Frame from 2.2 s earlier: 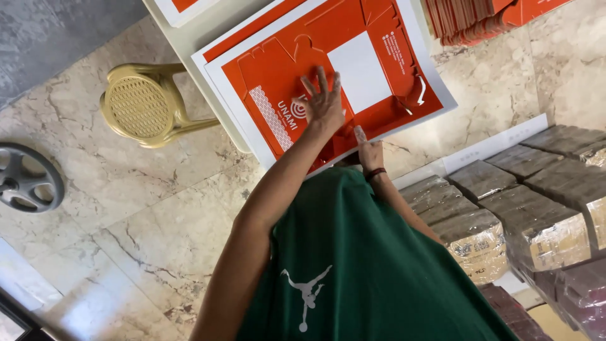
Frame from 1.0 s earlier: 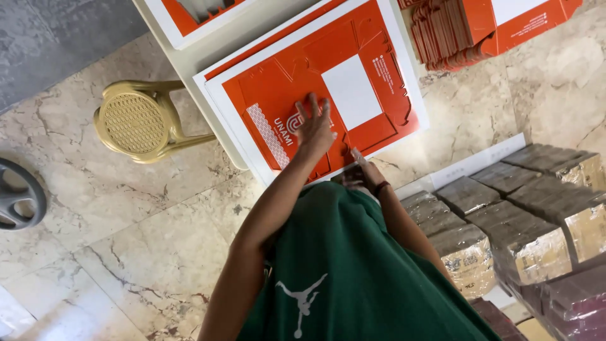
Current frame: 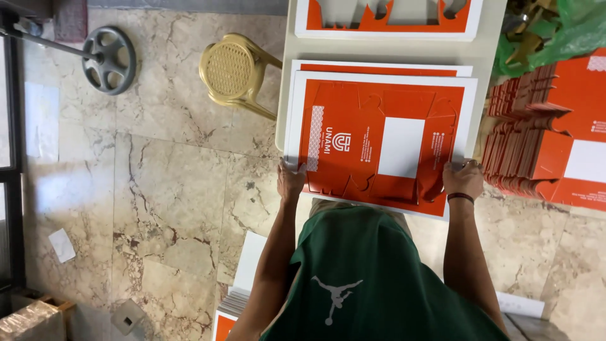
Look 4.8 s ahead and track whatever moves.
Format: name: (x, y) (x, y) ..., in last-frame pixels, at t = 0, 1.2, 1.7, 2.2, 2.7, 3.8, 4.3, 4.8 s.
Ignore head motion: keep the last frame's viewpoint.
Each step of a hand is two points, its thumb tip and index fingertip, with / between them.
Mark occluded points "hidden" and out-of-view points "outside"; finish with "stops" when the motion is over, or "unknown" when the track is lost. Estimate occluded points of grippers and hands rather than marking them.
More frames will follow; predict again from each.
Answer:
orange die-cut box blanks: (379, 144) (370, 139) (371, 145) (371, 145) (371, 145) (375, 137) (367, 140) (358, 152)
white-edged orange cardboard offcut frame: (379, 142) (366, 129) (366, 100) outside outside stops
left hand: (305, 164)/(281, 158) (292, 155)/(275, 144) (287, 116)/(268, 107) outside outside (314, 131)/(291, 112) (316, 136)/(296, 117) (290, 142)/(295, 120)
right hand: (446, 164)/(464, 164) (445, 152)/(461, 148) (453, 118)/(474, 110) outside outside (434, 147)/(450, 135) (426, 149)/(444, 148) (431, 171)/(436, 164)

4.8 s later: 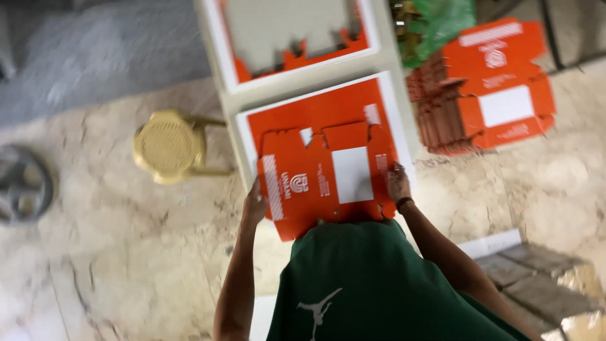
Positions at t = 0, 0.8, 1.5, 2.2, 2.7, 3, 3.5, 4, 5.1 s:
orange die-cut box blanks: (327, 178) (514, 88) (494, 84) (501, 74) stops
left hand: (265, 195)/(260, 173) (490, 17)/(508, 7) (439, 57)/(431, 45) (303, 158)/(289, 146) (265, 119)/(252, 108) (263, 120)/(251, 109) (261, 119)/(249, 111) (258, 119)/(247, 109) (263, 206)/(263, 191)
right hand: (392, 167)/(393, 160) (518, 156)/(514, 160) (497, 134)/(498, 142) (421, 165)/(420, 162) (411, 176)/(413, 175) (409, 177)/(413, 176) (405, 179)/(411, 180) stops

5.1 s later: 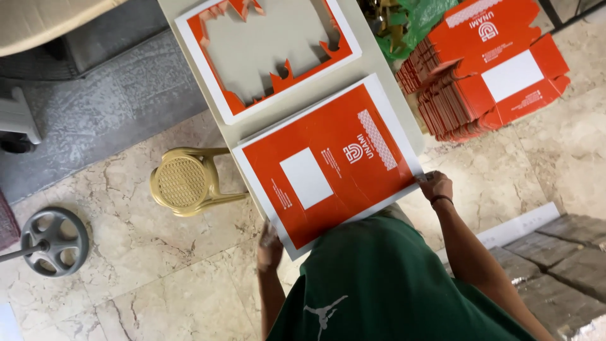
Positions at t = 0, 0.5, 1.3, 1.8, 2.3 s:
orange printed sheets with white border: (328, 166) (340, 170) (337, 174) (326, 169) (322, 168)
left hand: (283, 233)/(280, 218) (300, 247)/(282, 239) (292, 243)/(285, 240) (386, 176)/(358, 155) (389, 174)/(365, 144)
right hand: (416, 180)/(423, 179) (426, 188)/(430, 185) (411, 181)/(412, 180) (401, 180)/(402, 182) (400, 191)/(409, 202)

